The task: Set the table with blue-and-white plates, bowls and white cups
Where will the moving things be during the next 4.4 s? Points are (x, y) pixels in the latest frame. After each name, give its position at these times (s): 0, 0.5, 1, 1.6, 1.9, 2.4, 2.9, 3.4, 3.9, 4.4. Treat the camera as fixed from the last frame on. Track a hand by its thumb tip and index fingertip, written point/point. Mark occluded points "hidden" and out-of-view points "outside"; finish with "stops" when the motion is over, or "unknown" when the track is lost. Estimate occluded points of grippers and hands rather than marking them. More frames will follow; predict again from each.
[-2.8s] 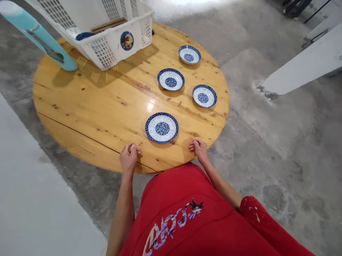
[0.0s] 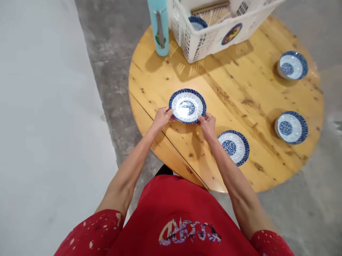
blue-and-white plate: (187, 106) (175, 103) (174, 98) (176, 95) (175, 95) (174, 95) (176, 95) (177, 96) (176, 94) (174, 92)
left hand: (173, 112)/(173, 116) (161, 106)/(163, 111) (160, 100)/(161, 105) (160, 96)/(161, 102) (156, 94)/(159, 101) (141, 100)/(145, 104) unknown
right hand: (199, 117)/(197, 115) (185, 112)/(186, 111) (183, 115)/(185, 112) (179, 115)/(184, 109) (180, 121)/(183, 115) (182, 145)/(183, 141) (189, 155)/(188, 148) (190, 157)/(190, 148) (194, 162)/(194, 154) (201, 173)/(198, 164)

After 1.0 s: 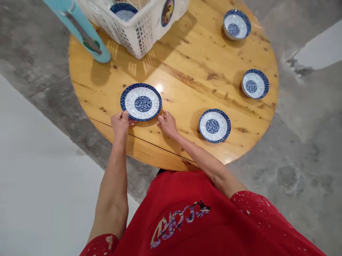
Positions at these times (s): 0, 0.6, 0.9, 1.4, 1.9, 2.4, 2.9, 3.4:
left hand: (128, 111)/(131, 115) (125, 107)/(130, 112) (120, 106)/(127, 113) (107, 120)/(114, 122) unknown
right hand: (159, 116)/(160, 111) (155, 118)/(157, 109) (158, 123)/(159, 115) (170, 145)/(170, 140) (181, 150)/(177, 143) (183, 151)/(180, 143) (189, 153)/(186, 145) (198, 160)/(193, 152)

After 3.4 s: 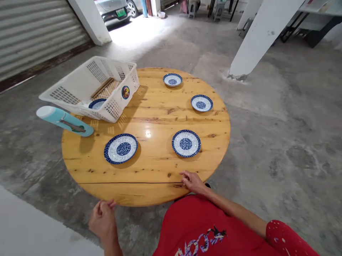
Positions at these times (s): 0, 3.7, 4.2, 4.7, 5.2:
right hand: (184, 179)/(179, 175) (168, 53)/(168, 56) unknown

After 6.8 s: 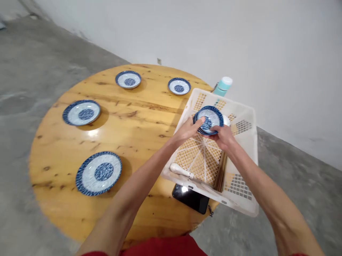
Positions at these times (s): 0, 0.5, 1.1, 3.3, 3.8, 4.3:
stack of blue-and-white bowls: (208, 120) (172, 107) (132, 119) (136, 117) stops
left hand: (204, 119)/(201, 118) (161, 107)/(165, 111) (123, 119)/(129, 121) outside outside outside
right hand: (210, 130)/(209, 123) (176, 118)/(175, 111) (139, 125)/(140, 121) (130, 223)/(142, 213) unknown

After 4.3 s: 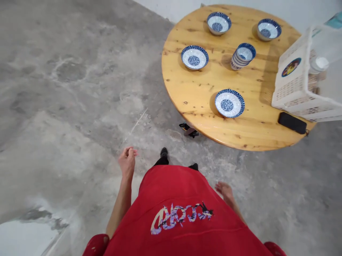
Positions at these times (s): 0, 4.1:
left hand: (133, 149)/(134, 147) (236, 60)/(236, 64)
right hand: (216, 176)/(216, 178) (257, 98)/(255, 99)

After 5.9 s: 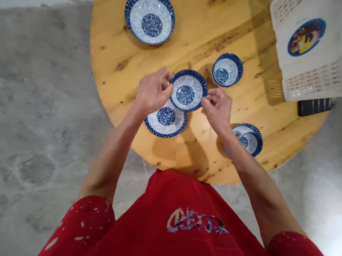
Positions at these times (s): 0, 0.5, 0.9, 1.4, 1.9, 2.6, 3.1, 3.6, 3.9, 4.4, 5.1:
blue-and-white bowl: (188, 90) (166, 116) stops
blue-and-white bowl: (228, 70) (228, 70) (228, 70) (228, 70) (228, 70) (228, 70) (228, 70) (228, 70) (228, 70) (228, 71) (159, 4)
left hand: (168, 88)/(169, 85) (152, 114)/(154, 111) (154, 113)/(152, 110) (114, 141)/(117, 141) (120, 200)/(123, 191) (56, 186)/(67, 175) (42, 133)/(59, 125) (114, 51)/(124, 57) (200, 44)/(200, 48) (222, 57)/(226, 56) outside
right hand: (201, 98)/(204, 95) (178, 120)/(182, 116) (179, 120)/(185, 117) (195, 146)/(198, 139) (191, 204)/(193, 193) (131, 194)/(141, 180) (99, 171)/(116, 161) (153, 100)/(158, 101) (225, 88)/(226, 91) (228, 86)/(231, 89) (155, 17)/(159, 33)

